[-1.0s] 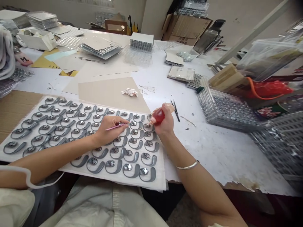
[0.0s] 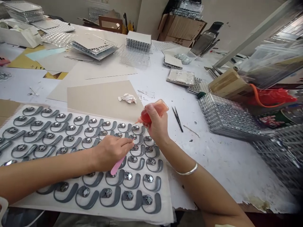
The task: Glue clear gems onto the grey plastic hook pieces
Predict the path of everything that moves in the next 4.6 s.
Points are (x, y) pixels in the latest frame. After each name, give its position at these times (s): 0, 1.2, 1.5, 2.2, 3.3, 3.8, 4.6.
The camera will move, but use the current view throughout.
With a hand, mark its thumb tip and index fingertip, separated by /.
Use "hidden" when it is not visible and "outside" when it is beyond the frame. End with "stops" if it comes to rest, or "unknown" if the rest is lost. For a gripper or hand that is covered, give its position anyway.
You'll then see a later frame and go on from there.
red glue squeeze bottle: (152, 112) (145, 122) (145, 122) (145, 122) stops
pink tweezers: (119, 161) (122, 170) stops
right hand: (148, 104)/(149, 111) (135, 118)/(139, 127) (136, 118)/(139, 127) (136, 117)/(140, 126) (138, 118)/(142, 127) (139, 117)/(143, 126) (137, 120)/(141, 126)

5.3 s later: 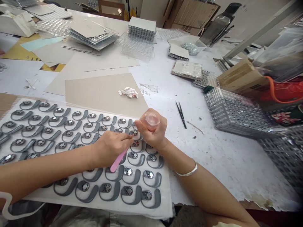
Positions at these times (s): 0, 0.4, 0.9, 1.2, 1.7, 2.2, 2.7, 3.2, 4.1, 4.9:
red glue squeeze bottle: (151, 122) (150, 122) (149, 122) (149, 122) (149, 123) (149, 123) (149, 122) (150, 120) (168, 102) (159, 109)
pink tweezers: (120, 157) (120, 155) (119, 151) (119, 150) (117, 145) (115, 141) (115, 141) (115, 141) (122, 131) (123, 147)
left hand: (128, 142)/(133, 142) (128, 142)/(133, 141) (127, 142)/(133, 140) (128, 141)/(132, 141) (129, 140)/(132, 138) (128, 139)/(132, 138) (128, 138)/(132, 137) (127, 138)/(132, 138) (132, 127)/(137, 125) (133, 132)/(137, 131)
right hand: (135, 120)/(142, 126) (136, 121)/(143, 126) (136, 120)/(142, 126) (135, 121)/(142, 127) (135, 121)/(140, 126) (135, 121)/(140, 126) (135, 121)/(141, 126) (138, 117)/(144, 125) (171, 89)/(168, 101) (153, 102)/(153, 114)

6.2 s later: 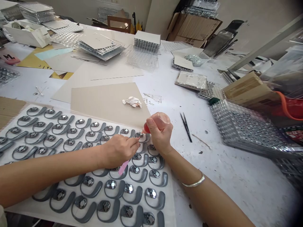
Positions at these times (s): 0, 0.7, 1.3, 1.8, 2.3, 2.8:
right hand: (147, 118)/(150, 127) (148, 117)/(150, 127) (149, 117)/(150, 128) (153, 116)/(154, 126) (151, 118)/(152, 127) (149, 120)/(151, 127)

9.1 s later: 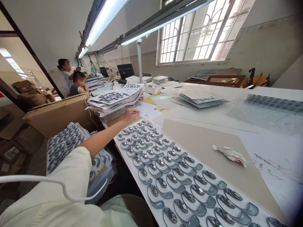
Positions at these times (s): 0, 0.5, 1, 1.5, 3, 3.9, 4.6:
pink tweezers: (135, 113) (225, 187) outside outside outside stops
left hand: (140, 114)/(140, 114) (248, 197)/(259, 199) outside outside stops

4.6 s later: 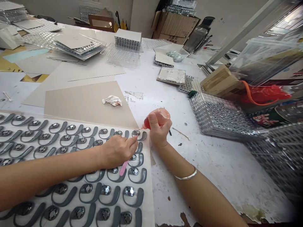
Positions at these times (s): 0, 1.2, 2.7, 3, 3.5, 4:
red glue squeeze bottle: (156, 119) (154, 120) (153, 124) stops
pink tweezers: (125, 166) (125, 166) (123, 138) (121, 133) (121, 129) (120, 130)
left hand: (133, 144)/(135, 144) (133, 144)/(136, 144) (134, 137)/(137, 139) (135, 135)/(136, 137) (135, 134)/(135, 134) (134, 134)/(134, 134)
right hand: (149, 113)/(150, 122) (145, 114)/(147, 121) (141, 121)/(146, 126) stops

